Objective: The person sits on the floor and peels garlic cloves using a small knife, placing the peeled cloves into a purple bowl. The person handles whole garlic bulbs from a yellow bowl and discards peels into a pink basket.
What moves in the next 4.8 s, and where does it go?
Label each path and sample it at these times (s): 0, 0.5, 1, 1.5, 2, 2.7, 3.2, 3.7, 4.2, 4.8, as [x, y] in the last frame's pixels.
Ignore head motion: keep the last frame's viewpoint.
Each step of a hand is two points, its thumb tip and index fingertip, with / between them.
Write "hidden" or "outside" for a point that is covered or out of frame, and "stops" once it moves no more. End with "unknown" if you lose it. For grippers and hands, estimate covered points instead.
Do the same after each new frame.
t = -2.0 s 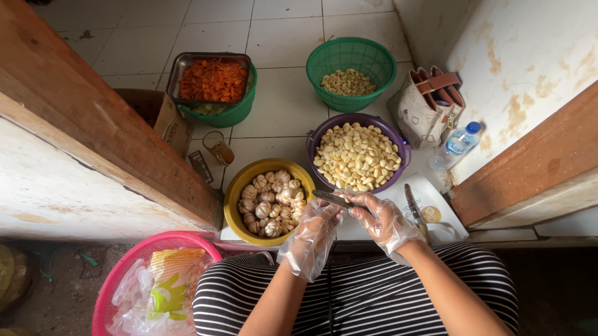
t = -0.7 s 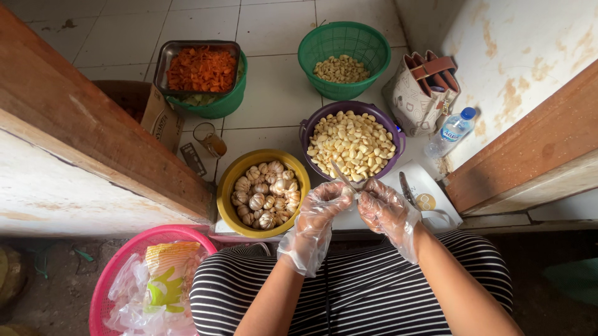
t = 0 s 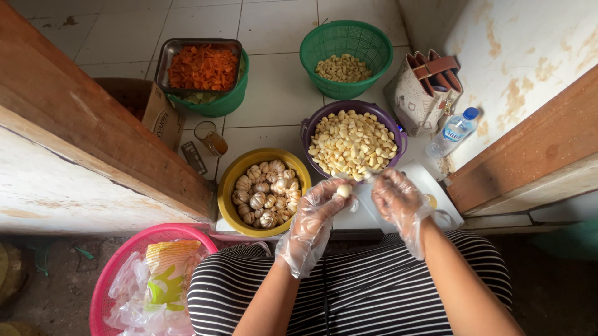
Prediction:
small paring knife: [372, 175] [332, 179] [188, 221] [164, 263] [158, 281] [164, 265] [176, 248] [163, 268] [167, 254] [165, 263]
garlic clove: [344, 190] [305, 181] [164, 287] [161, 282] [160, 279] [148, 284] [145, 292] [142, 284] [148, 278] [159, 271]
left hand: [343, 200]/[346, 186] [298, 190]/[301, 178] [157, 296]/[156, 279] [157, 289]/[152, 280] [155, 287]/[154, 277] [147, 294]/[147, 277] [144, 299]/[140, 280] [147, 292]/[135, 279] [147, 281]/[142, 269] [160, 276]/[156, 265]
right hand: [375, 178]/[374, 183] [343, 186]/[340, 190] [201, 220]/[202, 224] [179, 262]/[168, 257] [172, 278]/[160, 272] [186, 263]/[172, 261] [195, 250]/[177, 245] [182, 266]/[170, 259] [183, 259]/[174, 252] [186, 259]/[173, 252]

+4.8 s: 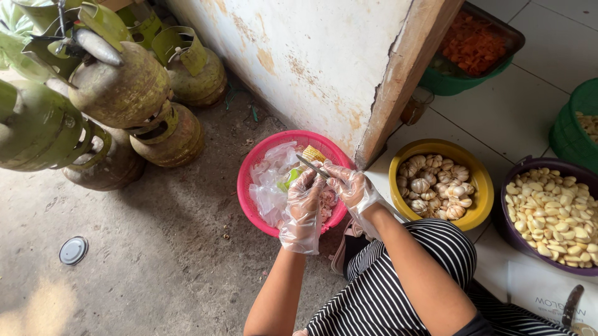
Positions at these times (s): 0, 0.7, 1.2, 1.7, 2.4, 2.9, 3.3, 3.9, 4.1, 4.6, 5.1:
small paring knife: [317, 170] [352, 164] [393, 166] [468, 172] outside outside [593, 301] [580, 279] [597, 286] outside [536, 224]
garlic clove: [321, 174] [352, 169] [386, 169] [473, 188] [587, 271] outside outside [589, 293] [597, 291] outside [464, 195]
left hand: [322, 179]/[321, 167] [351, 171]/[349, 160] [378, 172]/[384, 160] [466, 195]/[470, 177] [583, 266]/[590, 258] outside [596, 319]/outside [593, 304]/[593, 286] outside outside [460, 200]/[465, 180]
right hand: [332, 180]/[327, 167] [357, 173]/[353, 162] [399, 176]/[391, 169] [477, 203]/[469, 183] outside/[585, 279] outside [581, 320]/[592, 309] [585, 313]/[584, 296] [594, 307]/[589, 285] outside [543, 258]/[531, 247]

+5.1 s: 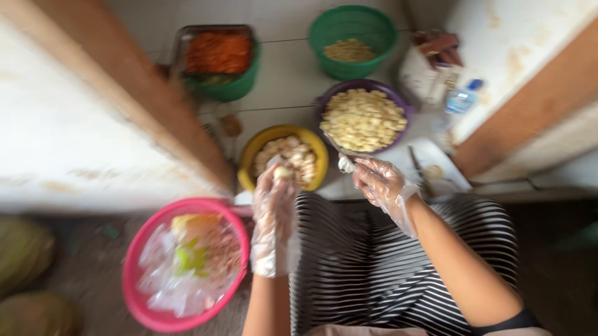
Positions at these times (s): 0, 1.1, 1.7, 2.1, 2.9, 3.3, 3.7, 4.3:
small paring knife: [340, 151] [192, 239] [196, 240] [206, 219] [196, 229] [204, 226] [210, 216] [211, 220]
garlic clove: [282, 174] [190, 245] [188, 246] [189, 247] [189, 229] [188, 231] [194, 225] [198, 229]
left hand: [281, 180]/[276, 163] [186, 249]/[183, 245] [189, 247]/[191, 240] [185, 252]/[183, 238] [189, 231]/[187, 221] [189, 235]/[184, 221] [188, 238]/[187, 225] [194, 233]/[194, 221]
right hand: [359, 169]/[353, 166] [217, 240]/[198, 231] [217, 238]/[203, 232] [219, 223]/[208, 216] [214, 232]/[200, 221] [218, 230]/[207, 224] [220, 222]/[211, 215] [221, 223]/[210, 217]

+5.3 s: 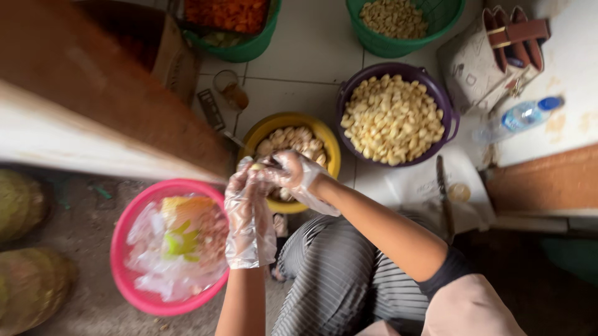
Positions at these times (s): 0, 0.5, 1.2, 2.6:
small paring knife: [265, 165] [327, 102] [249, 186] [349, 157]
garlic clove: [256, 168] [322, 107] hidden hidden
left hand: [252, 174]/[250, 164] [322, 105]/[319, 100] [252, 183]/[244, 179] [361, 166]/[353, 165]
right hand: [263, 175]/[275, 162] [342, 107]/[329, 98] [273, 182]/[261, 182] [369, 162]/[344, 154]

